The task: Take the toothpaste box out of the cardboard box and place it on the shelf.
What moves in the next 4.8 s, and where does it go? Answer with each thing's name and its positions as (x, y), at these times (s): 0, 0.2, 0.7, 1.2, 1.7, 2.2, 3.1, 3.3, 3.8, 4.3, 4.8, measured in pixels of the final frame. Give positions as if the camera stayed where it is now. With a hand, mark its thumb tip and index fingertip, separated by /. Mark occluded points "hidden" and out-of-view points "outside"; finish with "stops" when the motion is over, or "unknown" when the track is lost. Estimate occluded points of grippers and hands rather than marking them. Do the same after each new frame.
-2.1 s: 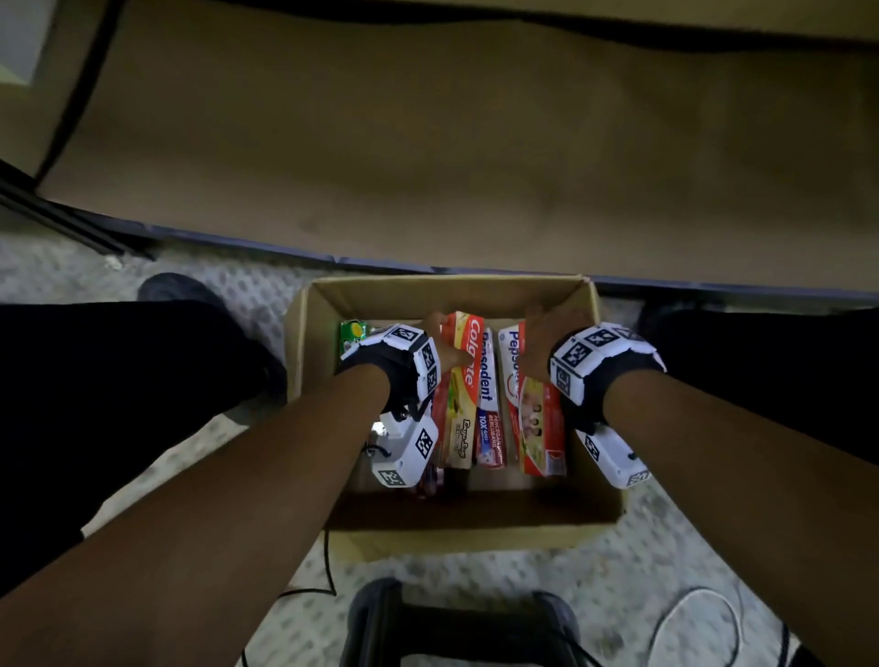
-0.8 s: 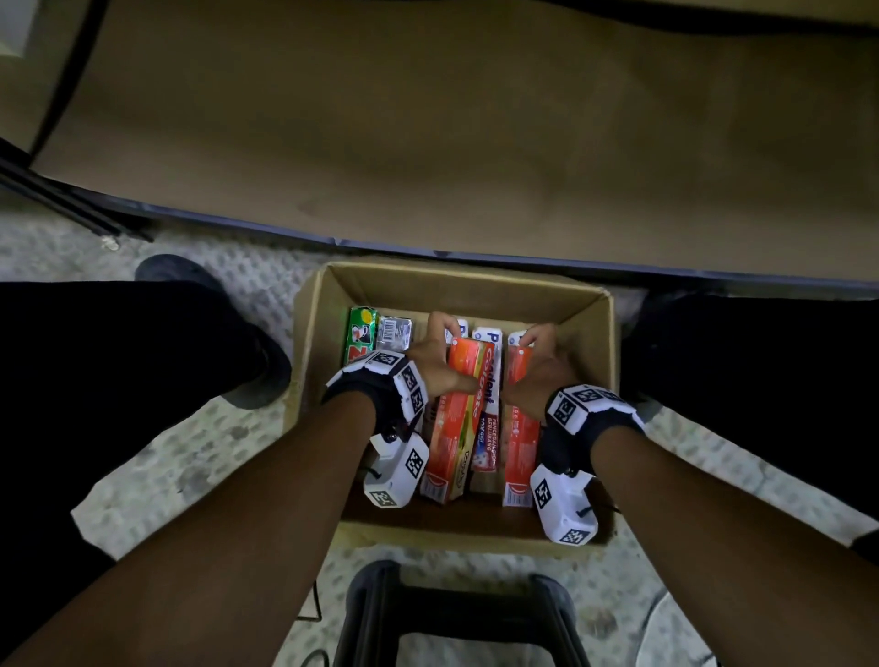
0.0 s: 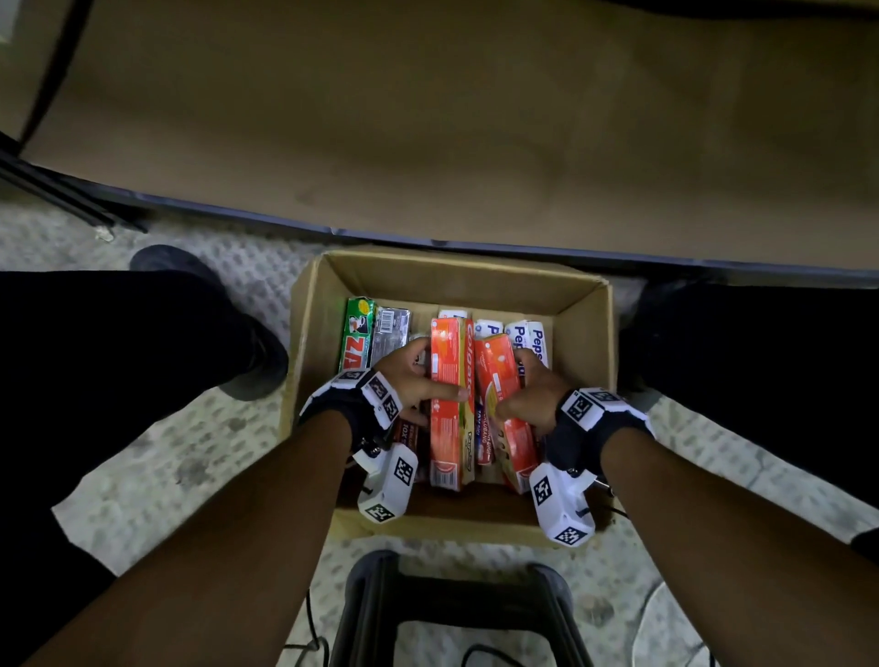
red and yellow Colgate toothpaste box: (450, 402) (447, 393) (428, 345) (431, 280) hidden hidden hidden hidden hidden hidden hidden
red and yellow Colgate toothpaste box: (505, 410) (505, 408) (522, 357) (594, 297) hidden hidden hidden hidden hidden hidden hidden
left hand: (466, 399)/(452, 351) (465, 392)/(447, 345) (450, 350)/(423, 292) (484, 317)/(417, 186) unknown
right hand: (496, 421)/(504, 355) (491, 418)/(501, 356) (501, 363)/(525, 305) (574, 336)/(619, 208) unknown

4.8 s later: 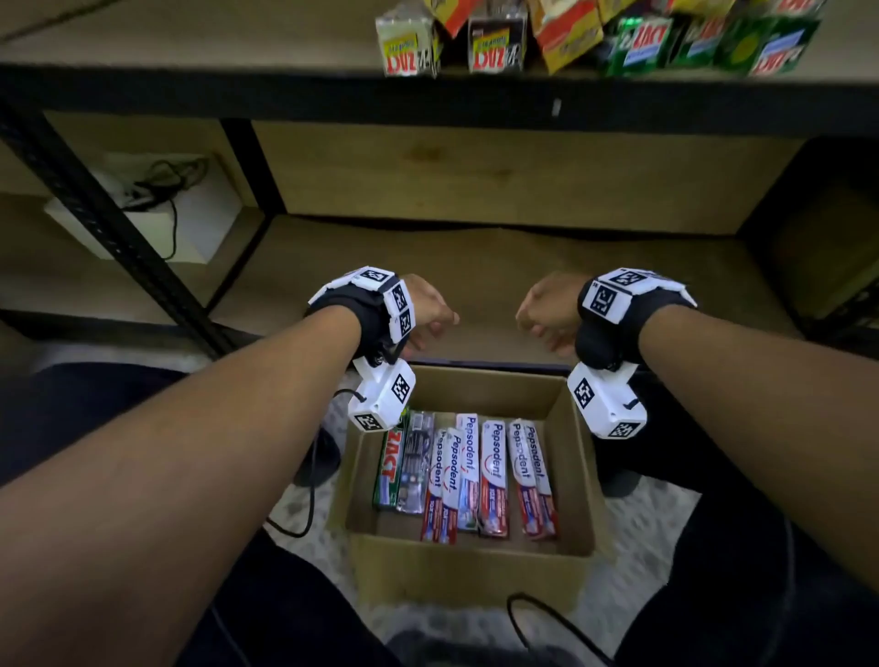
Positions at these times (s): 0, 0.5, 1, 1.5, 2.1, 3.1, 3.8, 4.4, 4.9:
pair of white and red Pepsodent boxes: (442, 485) (442, 485) (446, 483) (447, 486) (461, 481) (454, 448) (442, 375) (445, 275) outside
pair of white and red Pepsodent boxes: (532, 479) (532, 479) (524, 470) (522, 483) (519, 481) (524, 465) (528, 392) (591, 269) outside
left hand: (457, 319)/(450, 323) (453, 389)/(448, 395) (451, 438)/(445, 421) (455, 453)/(446, 432) (471, 466)/(457, 429) (464, 443)/(447, 417) (455, 371)/(433, 334) (468, 265)/(429, 208) outside
right hand: (526, 320)/(524, 320) (510, 395)/(514, 393) (509, 440)/(519, 409) (510, 465)/(515, 424) (512, 463)/(511, 424) (510, 457)/(510, 446) (513, 380)/(526, 353) (566, 243)/(587, 206) outside

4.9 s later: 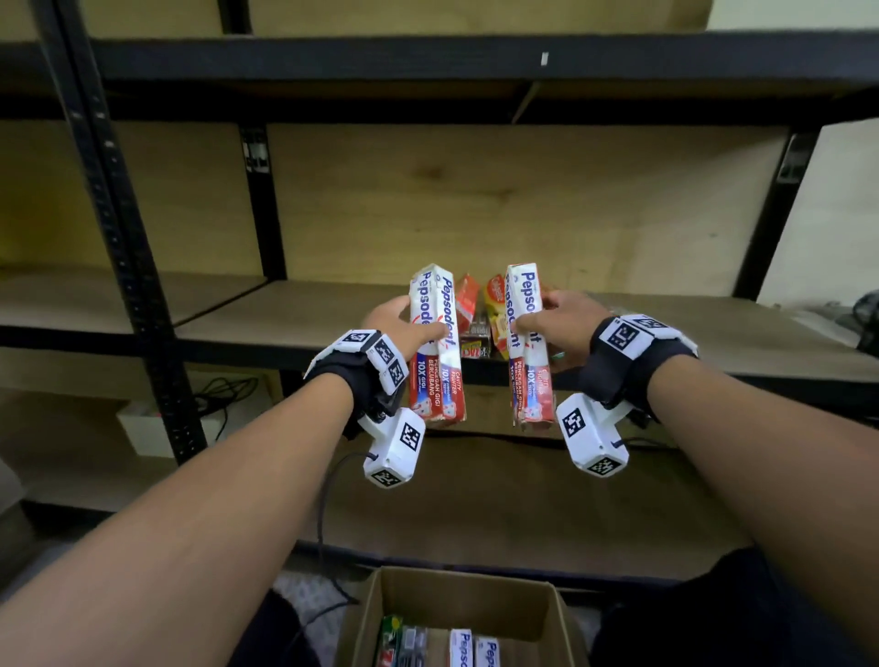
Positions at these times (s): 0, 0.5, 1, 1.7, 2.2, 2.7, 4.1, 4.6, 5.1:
pair of white and red Pepsodent boxes: (437, 344) (426, 289) (431, 306) (423, 314) stops
pair of white and red Pepsodent boxes: (529, 344) (495, 290) (483, 305) (491, 303) stops
silver Zact toothpaste box: (413, 646) (413, 646) (413, 646) (413, 646) (413, 646) (413, 646) outside outside outside
white and red Pepsodent toothpaste box: (488, 652) (488, 652) (488, 652) (488, 652) (488, 652) (488, 652) (488, 652) outside outside
left hand: (446, 325)/(434, 307) (438, 268)/(431, 268) (445, 287)/(433, 289) (441, 291)/(423, 300) (445, 371)/(435, 376) (441, 496)/(434, 501) (422, 658)/(415, 630) outside/(426, 655) outside/(424, 648)
right hand: (510, 328)/(514, 320) (481, 277)/(492, 281) (463, 282)/(483, 286) (498, 290)/(502, 284) (489, 397)/(502, 391) (487, 511)/(495, 508) (484, 647)/(495, 631) outside/(482, 641) outside/(509, 651)

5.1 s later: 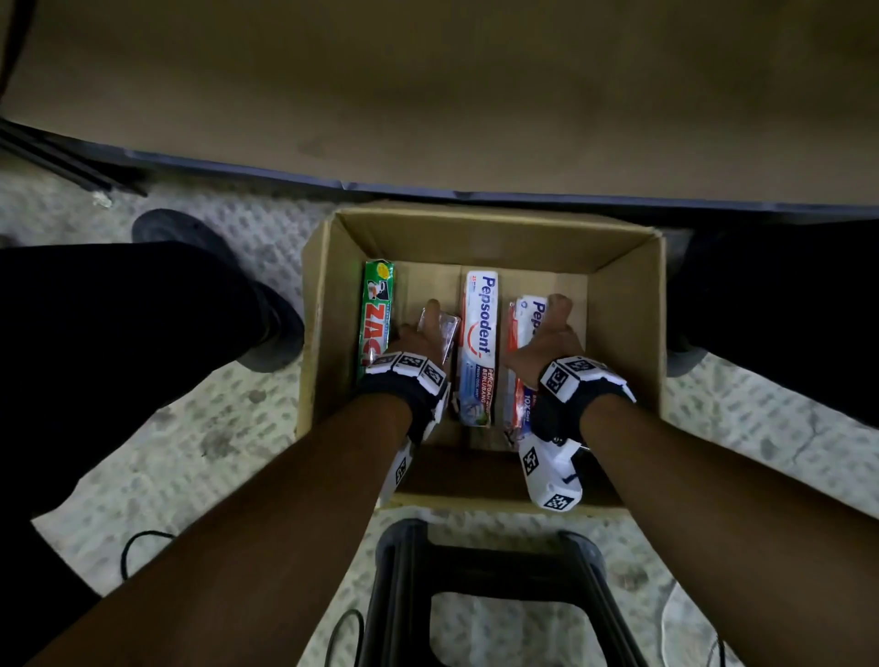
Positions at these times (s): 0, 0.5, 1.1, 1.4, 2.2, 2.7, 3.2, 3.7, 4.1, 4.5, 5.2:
silver Zact toothpaste box: (441, 369) (436, 368) (435, 340) (441, 316) hidden hidden hidden hidden hidden hidden hidden
white and red Pepsodent toothpaste box: (525, 367) (523, 366) (545, 348) (580, 333) hidden hidden hidden hidden hidden hidden hidden
left hand: (439, 370)/(428, 298) (451, 360)/(397, 296) (454, 331)/(388, 264) (469, 305)/(390, 219) unknown
right hand: (501, 355)/(546, 298) (504, 347)/(561, 310) (531, 330)/(555, 302) (559, 307)/(594, 275) unknown

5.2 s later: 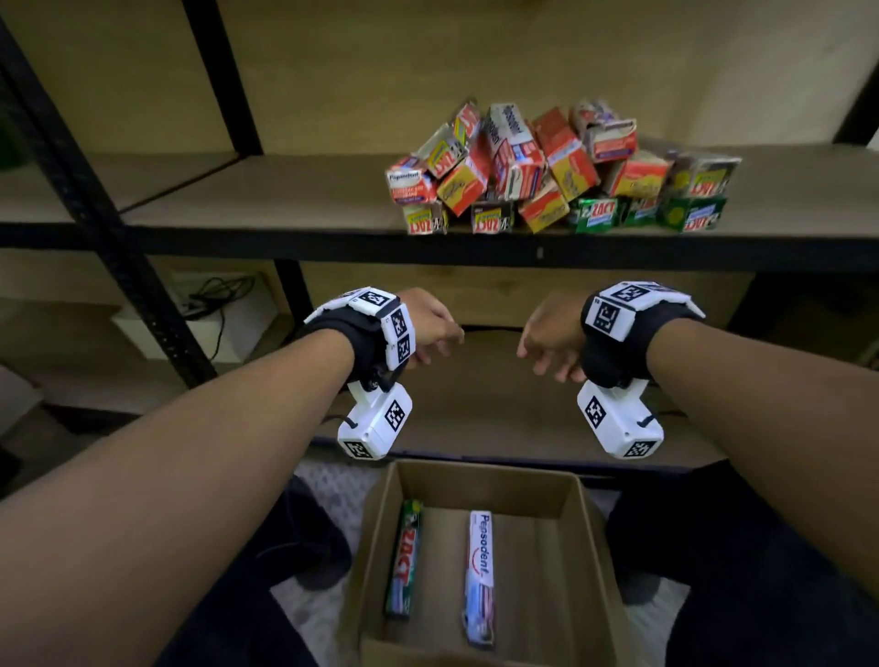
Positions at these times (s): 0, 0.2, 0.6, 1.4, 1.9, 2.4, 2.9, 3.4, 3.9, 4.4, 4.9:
green Zact toothpaste box: (404, 557) (404, 557) (404, 557) (404, 591) (423, 589) (440, 587) (464, 574) (464, 528) (466, 457) (468, 372) (510, 249)
white and blue Pepsodent toothpaste box: (479, 576) (479, 576) (479, 576) (475, 565) (480, 566) (488, 571) (494, 572) (513, 540) (523, 468) (555, 376) (617, 256)
left hand: (462, 330)/(460, 341) (455, 388)/(453, 398) (449, 469)/(448, 476) (431, 527)/(424, 495) (424, 549)/(427, 501) (451, 573)/(420, 566) (481, 559)/(453, 555) (483, 512)/(451, 508) (480, 445)/(452, 431) (496, 348)/(441, 320) (567, 197)/(478, 219)
right hand: (532, 348)/(525, 358) (518, 401)/(517, 403) (508, 475)/(510, 481) (460, 547)/(479, 501) (465, 577)/(477, 507) (478, 579)/(499, 541) (491, 583)/(496, 546) (510, 555)/(513, 512) (529, 483)/(529, 433) (559, 389)/(561, 325) (606, 264)/(619, 186)

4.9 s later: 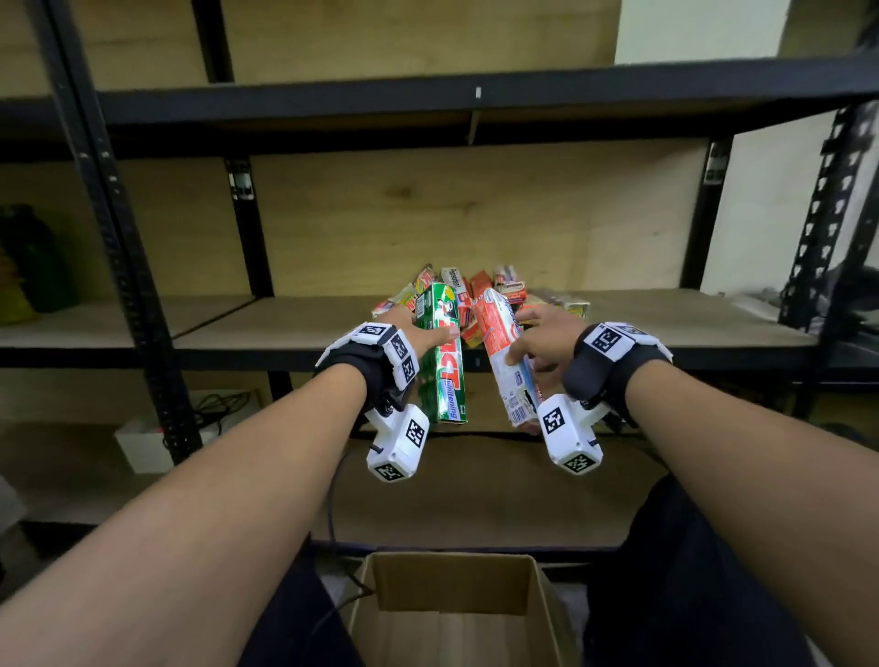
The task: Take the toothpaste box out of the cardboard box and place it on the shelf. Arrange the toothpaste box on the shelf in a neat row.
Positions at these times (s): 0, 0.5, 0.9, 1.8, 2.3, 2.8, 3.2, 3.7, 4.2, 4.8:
white and red Pepsodent toothpaste box: (510, 285) (510, 285) (510, 285) (510, 285) (510, 285) (514, 282) (520, 272) (580, 249) (620, 300) (628, 299)
green Zact toothpaste box: (442, 352) (440, 268) (443, 259) (443, 275) (451, 251) stops
white and blue Pepsodent toothpaste box: (505, 356) (509, 268) (489, 263) (474, 277) (474, 280) (475, 283) (476, 289) (507, 266) (559, 253) (591, 256)
left hand: (471, 326)/(429, 338) (454, 244)/(427, 262) (463, 241)/(433, 250) (456, 258)/(436, 262) (469, 251)/(453, 253) (492, 268)/(464, 268) (487, 277)/(470, 271) (501, 274)/(497, 258) (552, 265)/(552, 236) (579, 267)/(592, 227)
right hand: (501, 361)/(509, 319) (503, 263)/(505, 227) (478, 253)/(480, 232) (468, 259)/(476, 265) (500, 257)/(511, 264) (491, 279)/(511, 283) (514, 273)/(530, 276) (577, 259)/(591, 264) (649, 309)/(624, 302) (614, 265)/(620, 238)

